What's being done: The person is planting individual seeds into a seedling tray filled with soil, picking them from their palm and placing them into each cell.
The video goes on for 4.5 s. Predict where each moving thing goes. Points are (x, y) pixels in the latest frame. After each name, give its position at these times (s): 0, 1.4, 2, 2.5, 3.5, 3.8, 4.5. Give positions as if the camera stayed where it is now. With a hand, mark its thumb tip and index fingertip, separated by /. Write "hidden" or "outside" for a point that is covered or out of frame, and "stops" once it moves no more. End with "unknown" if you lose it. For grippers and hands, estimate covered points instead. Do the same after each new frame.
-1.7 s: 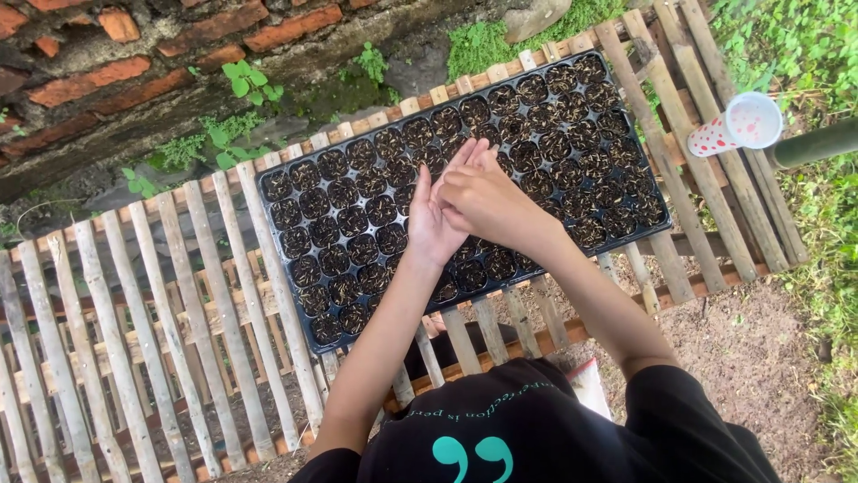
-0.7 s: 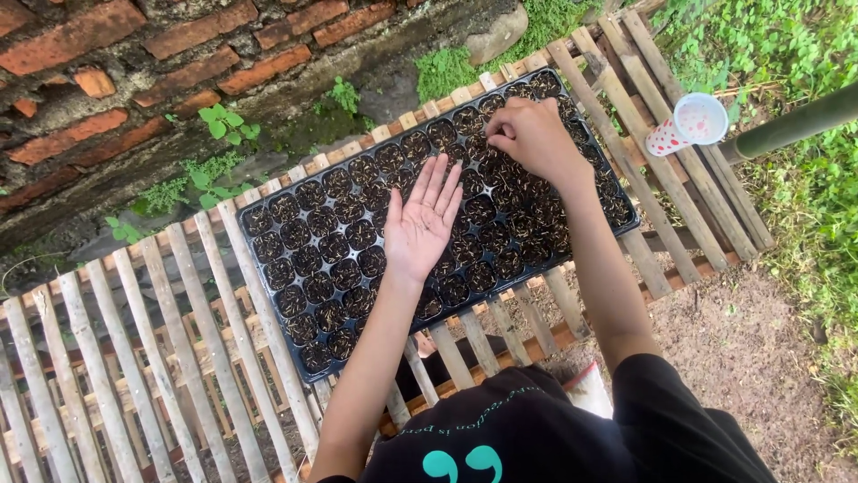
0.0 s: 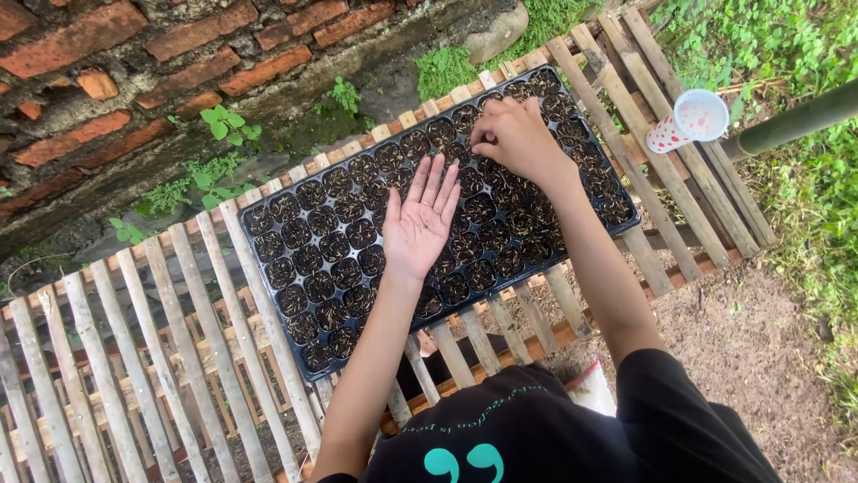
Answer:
white plastic cup with red dots: (688, 122) (688, 122) (686, 118) (685, 115) (508, 193) (463, 180) (459, 195)
small pile of yellow seeds: hidden hidden hidden (672, 123) (500, 195) (458, 181) (467, 179)
left hand: (390, 184)/(428, 157) (394, 186)/(428, 162) (458, 176)/(493, 155) (453, 180)/(488, 159) (392, 212)/(414, 169) (408, 215)/(411, 168) (386, 210)/(422, 172)
right hand: (476, 156)/(478, 148) (463, 121)/(469, 124) (629, 98)/(731, 49) (646, 124)/(719, 87) (484, 198)/(531, 146) (431, 182)/(484, 133) (439, 199)/(470, 150)

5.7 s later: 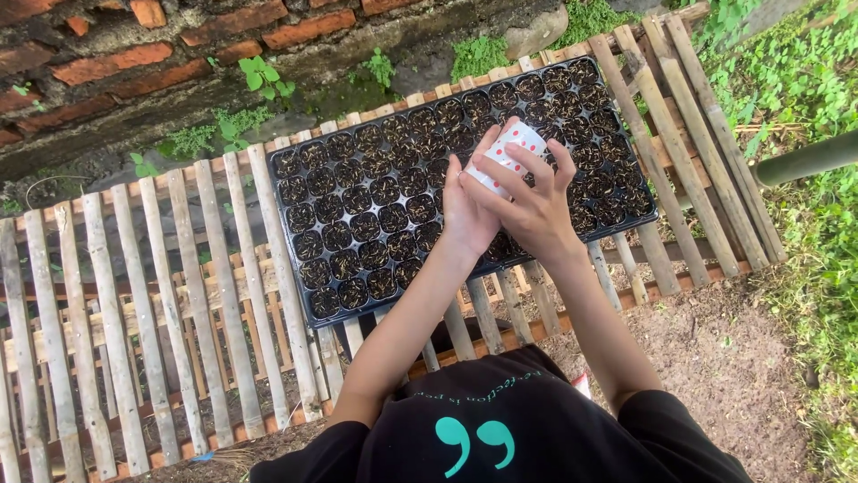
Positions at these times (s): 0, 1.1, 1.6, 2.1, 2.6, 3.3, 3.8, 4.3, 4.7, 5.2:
white plastic cup with red dots: (505, 158) (495, 179) (495, 179) (533, 161) (620, 137) (687, 129) stops
small pile of yellow seeds: hidden (487, 188) (500, 184) (466, 204) (491, 207) (506, 209) (503, 205) (494, 205) (468, 189) (454, 174)
left hand: (448, 155)/(497, 127) (451, 160)/(485, 134) (449, 166)/(480, 137) (452, 165)/(476, 130) (487, 169)/(513, 140) (505, 173)/(535, 148) (500, 169)/(530, 143) (494, 169)/(518, 142) (459, 154)/(480, 122) (436, 139)/(460, 103)
right hand: (483, 182)/(462, 178) (481, 186)/(486, 154) (477, 191)/(498, 142) (504, 174)/(569, 113) (590, 137)/(664, 104) (661, 135)/(735, 108) (661, 135)/(751, 110) (655, 142)/(762, 115) (638, 107)/(731, 85) (469, 177)/(470, 165)

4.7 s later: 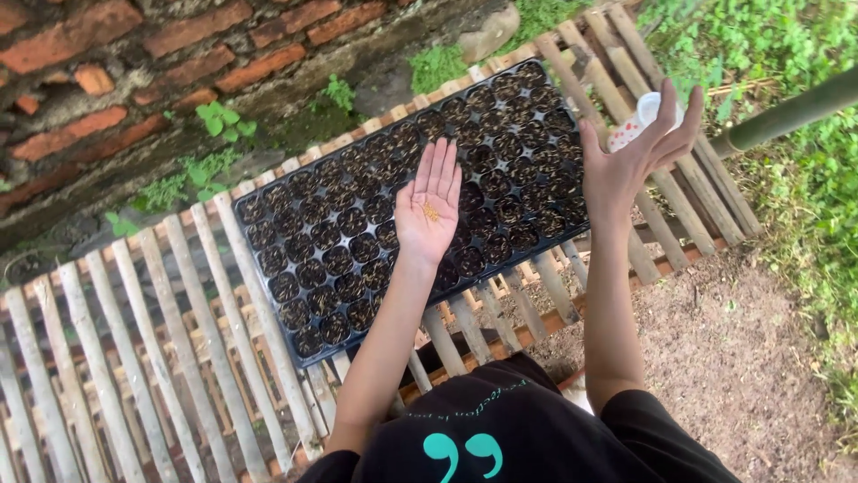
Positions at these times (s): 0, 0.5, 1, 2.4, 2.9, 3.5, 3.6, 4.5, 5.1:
small pile of yellow seeds: (430, 212) (414, 200) (405, 206) stops
left hand: (417, 179)/(432, 145) (391, 168)/(408, 130) (385, 176)/(405, 138) (388, 179)/(405, 144) (387, 178)/(404, 143) (389, 179)/(403, 144) (387, 177)/(403, 143) (387, 179)/(400, 144) (391, 177)/(417, 142)
right hand: (582, 112)/(668, 81) (427, 203)/(425, 192) (409, 212)/(410, 205) (416, 195)/(418, 193) (485, 148)/(491, 151) (490, 154)/(490, 154) (489, 164)/(492, 157) (476, 158)/(485, 155) (412, 220)/(415, 206)

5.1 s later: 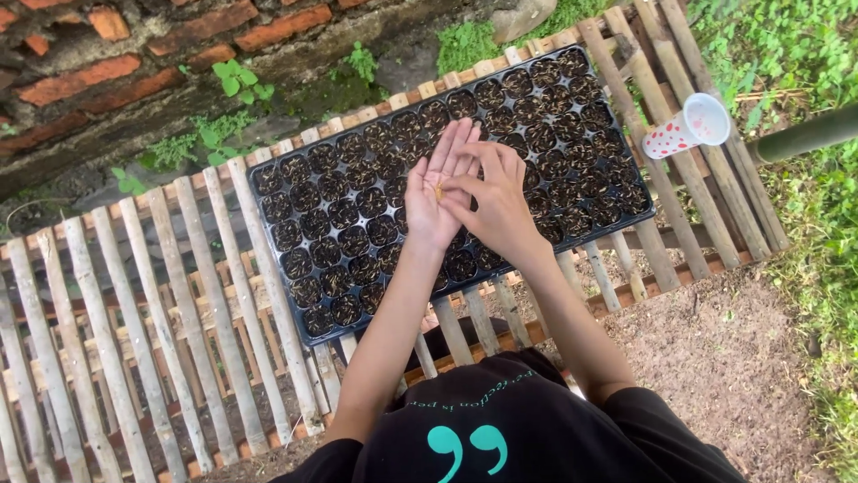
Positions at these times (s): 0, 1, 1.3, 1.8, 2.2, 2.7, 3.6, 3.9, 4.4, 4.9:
left hand: (424, 156)/(455, 122) (425, 157)/(462, 128) (425, 157)/(465, 129) (422, 157)/(461, 128) (423, 156)/(462, 128) (423, 155)/(461, 127) (434, 158)/(470, 127) (436, 158)/(471, 128) stops
right hand: (442, 204)/(448, 190) (448, 191)/(453, 187) (466, 181)/(465, 181) (529, 164)/(534, 165) (534, 168)/(536, 169) (526, 173)/(531, 173) (447, 201)/(452, 193) (451, 193)/(458, 189) (482, 177)/(485, 174) (543, 196)/(550, 197)

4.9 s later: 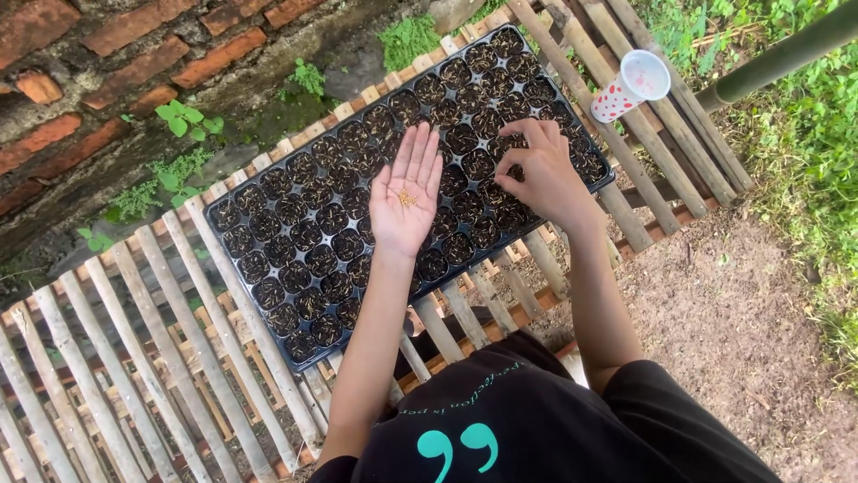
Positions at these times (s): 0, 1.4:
right hand: (497, 182)/(505, 181) (463, 179)/(467, 180)

